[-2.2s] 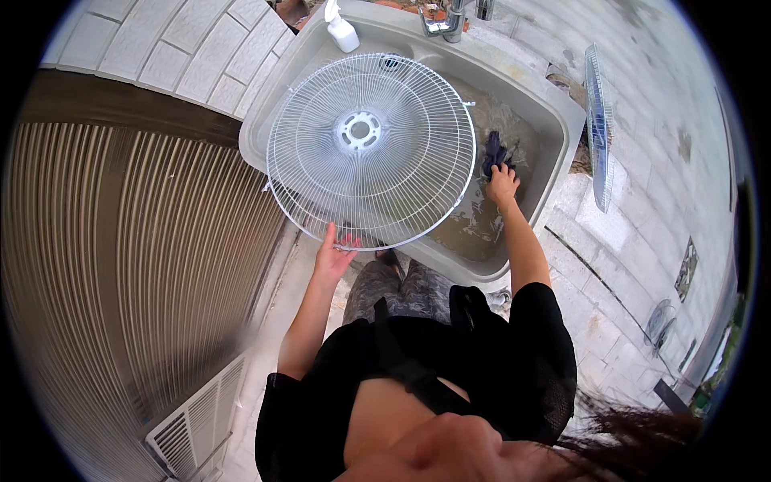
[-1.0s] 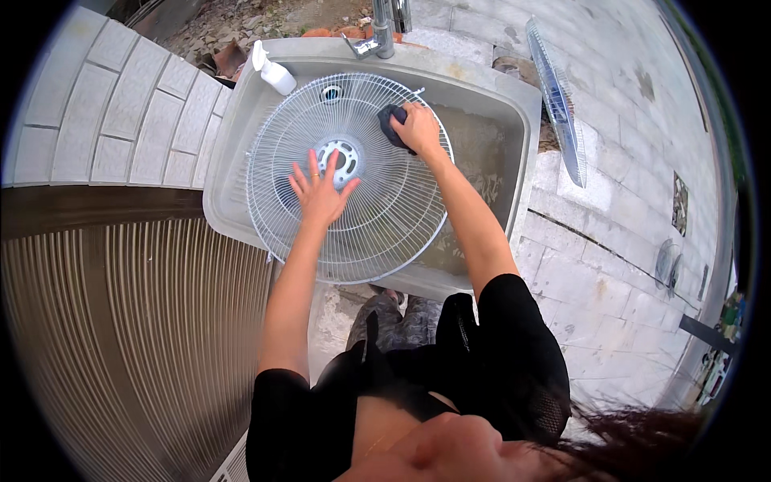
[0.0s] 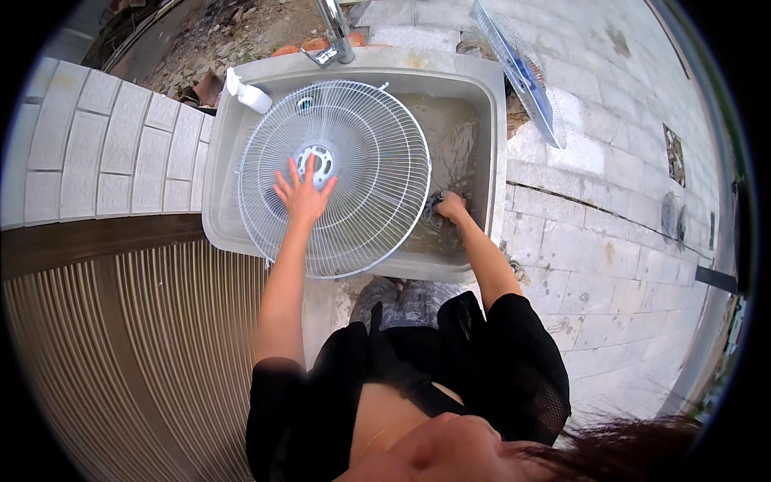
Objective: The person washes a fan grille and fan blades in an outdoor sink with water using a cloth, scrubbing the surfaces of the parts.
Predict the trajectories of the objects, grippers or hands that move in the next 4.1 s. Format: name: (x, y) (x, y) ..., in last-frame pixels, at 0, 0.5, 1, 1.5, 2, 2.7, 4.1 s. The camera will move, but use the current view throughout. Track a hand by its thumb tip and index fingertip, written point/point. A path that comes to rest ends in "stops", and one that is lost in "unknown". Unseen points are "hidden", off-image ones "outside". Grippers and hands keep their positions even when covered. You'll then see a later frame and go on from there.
white wire fan grille with open hub: hidden (324, 177) (322, 175) (323, 174) (317, 177) (315, 174) (297, 187)
dark cleaning cloth: (435, 208) (383, 134) (414, 144) (429, 193) (356, 177) (348, 214) (359, 201)
right hand: (438, 203)/(438, 197) (358, 154)/(367, 137) (408, 154)/(416, 150) (427, 197)/(433, 185) (359, 202)/(359, 182) (347, 233)/(351, 221) (378, 216)/(370, 187)

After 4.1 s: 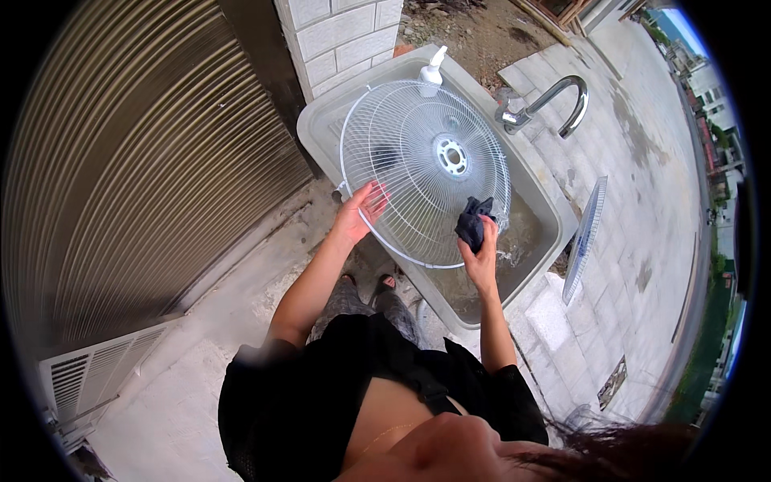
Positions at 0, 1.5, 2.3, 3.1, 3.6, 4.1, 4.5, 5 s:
white wire fan grille with open hub: (431, 169) (431, 110) (471, 147) (465, 147) (463, 147) (474, 125) (400, 209) (386, 206)
dark cleaning cloth: (475, 222) (460, 291) (493, 197) (503, 130) (459, 186) (443, 274) stops
left hand: (366, 183)/(377, 183) (324, 116)/(325, 121) (399, 165)/(393, 170) (411, 173)/(412, 169) (407, 173)/(405, 171) (380, 210)/(382, 200) (367, 306)/(373, 293) (300, 229)/(298, 222)
right hand: (461, 242)/(476, 221) (467, 240)/(476, 239) (474, 199)/(484, 187) (470, 122)/(482, 123) (445, 180)/(454, 178) (463, 234)/(462, 230) (505, 234)/(476, 221) (481, 237)/(461, 235)

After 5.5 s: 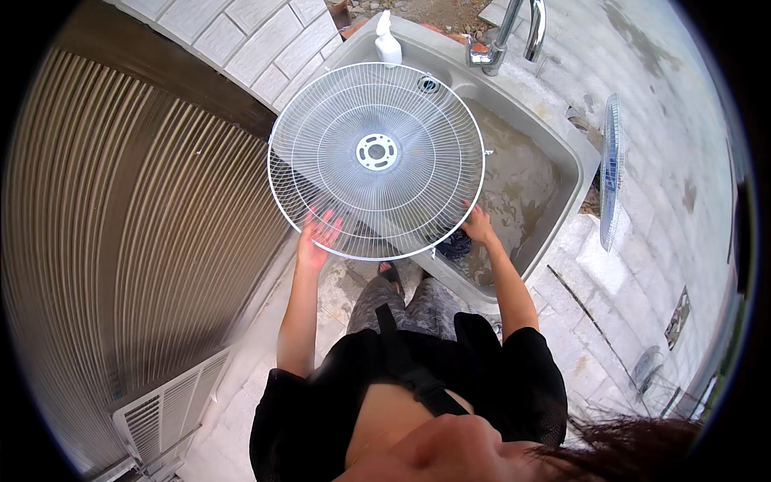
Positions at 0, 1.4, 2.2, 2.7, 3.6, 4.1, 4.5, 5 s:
white wire fan grille with open hub: (377, 158) (391, 147) (398, 150) (407, 150) (418, 149) (416, 147) (419, 147) (431, 154)
dark cleaning cloth: (454, 243) (488, 231) (339, 144) (473, 157) (467, 207) (437, 175) (410, 53) (470, 148)
left hand: (312, 224)/(310, 210) (388, 160)/(364, 140) (357, 235)/(334, 201) (368, 235)/(342, 197) (378, 239)/(354, 190) (366, 199)/(336, 158) (375, 209)/(345, 163) (377, 194)/(349, 167)
right hand: (453, 224)/(455, 204) (495, 218)/(494, 211) (328, 169)/(326, 160) (467, 173)/(471, 163) (474, 218)/(479, 208) (418, 193)/(411, 188) (391, 74)/(398, 65) (469, 142)/(477, 139)

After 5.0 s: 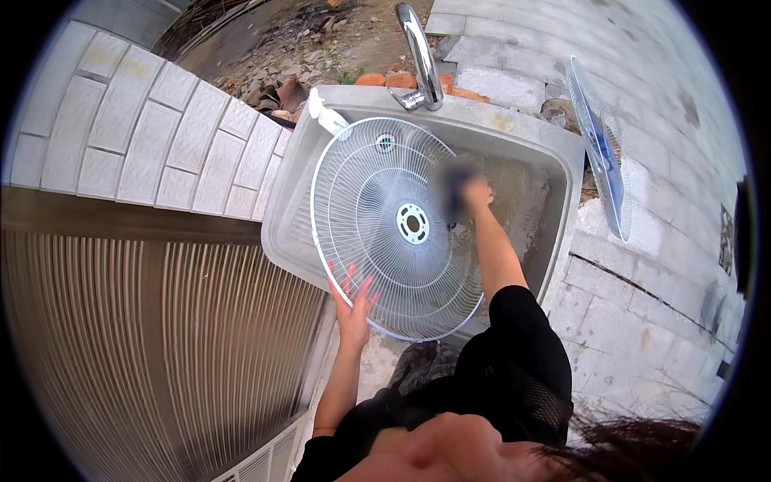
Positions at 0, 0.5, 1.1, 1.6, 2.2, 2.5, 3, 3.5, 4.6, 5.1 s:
white wire fan grille with open hub: (402, 227) (396, 227) (404, 230) (401, 227) (425, 235) (430, 241) (391, 238) (291, 248) (538, 472) outside
dark cleaning cloth: (455, 188) (354, 177) (473, 246) (399, 249) (428, 154) (471, 188) (480, 226) (470, 251) stops
left hand: (359, 287)/(329, 266) (321, 272)/(324, 252) (336, 268)/(324, 251) (347, 272)/(329, 252) (360, 268)/(334, 239) (365, 279)/(337, 247) (314, 282)/(283, 213) (195, 371)/(144, 304) (459, 346)/(466, 334) (522, 344)/(524, 340)
right hand: (454, 180)/(462, 172) (333, 190)/(334, 192) (469, 257)/(470, 251) (384, 279)/(373, 264) (421, 178)/(425, 166) (474, 217)/(479, 206) (478, 233)/(498, 220) (408, 252)/(430, 222) outside outside

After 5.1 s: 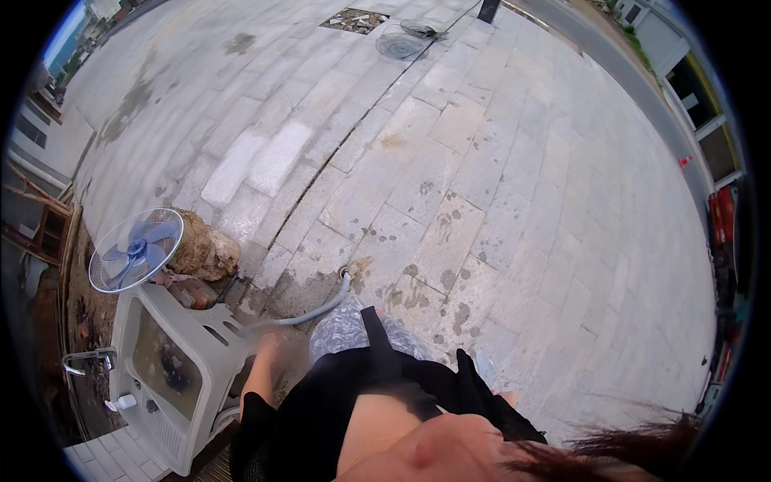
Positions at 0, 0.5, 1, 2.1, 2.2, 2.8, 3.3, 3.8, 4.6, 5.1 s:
white wire fan grille with open hub: (487, 368) (481, 242) (485, 186) (496, 88) (495, 86) (473, 63) (470, 65) stops
left hand: (276, 337)/(276, 332) (293, 257)/(294, 255) (313, 172)/(314, 173) (378, 89)/(376, 93) (380, 84)/(377, 88) (429, 64)/(428, 68) (433, 59)/(432, 63) (438, 58)/(437, 62) (480, 97)/(479, 102) (520, 134)/(519, 136)
right hand: (499, 381)/(494, 378) (501, 278)/(494, 280) (511, 198)/(507, 204) (511, 95)/(509, 98) (509, 92)/(507, 95) (483, 69)/(485, 74) (473, 73)/(475, 78) (471, 82)/(470, 85) (454, 51)/(452, 51) (423, 72)/(422, 72)

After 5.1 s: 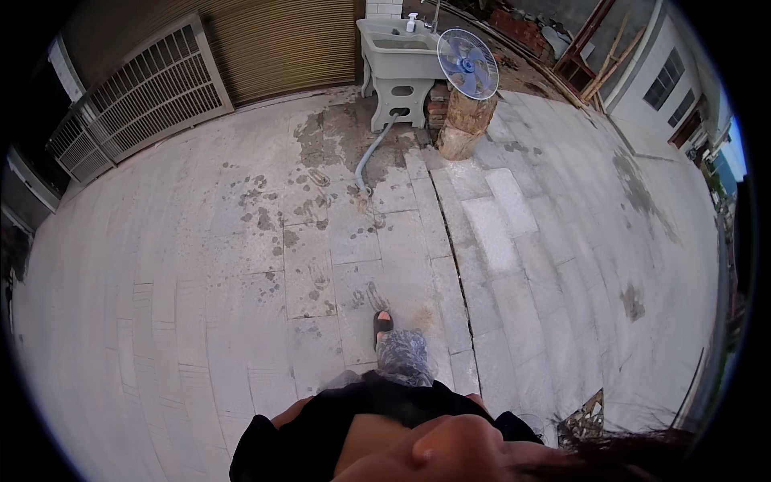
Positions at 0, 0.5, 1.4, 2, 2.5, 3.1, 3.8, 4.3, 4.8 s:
dark cleaning cloth: hidden hidden (408, 45) (408, 45) (408, 45) (408, 45) (408, 45) (408, 45) (397, 63)
blue five-blade fan propeller: (467, 65) (467, 65) (467, 65) (467, 65) (469, 66) (479, 51) (394, 0) (386, 19) (394, 12)
left hand: (272, 385)/(272, 386) (257, 308)/(259, 309) (240, 148)/(240, 152) (268, 101)/(267, 104) (302, 64)/(302, 67) (326, 42)/(325, 44) (376, 2)/(382, 11) (370, 21)/(374, 25) (383, 27)/(390, 23)
right hand: (438, 398)/(440, 399) (385, 239)/(384, 238) (356, 186)/(355, 189) (425, 99)/(425, 103) (461, 92)/(462, 97) (475, 81)/(470, 83) (408, 25)/(406, 28) (402, 42)/(401, 46) (392, 68)/(400, 71)

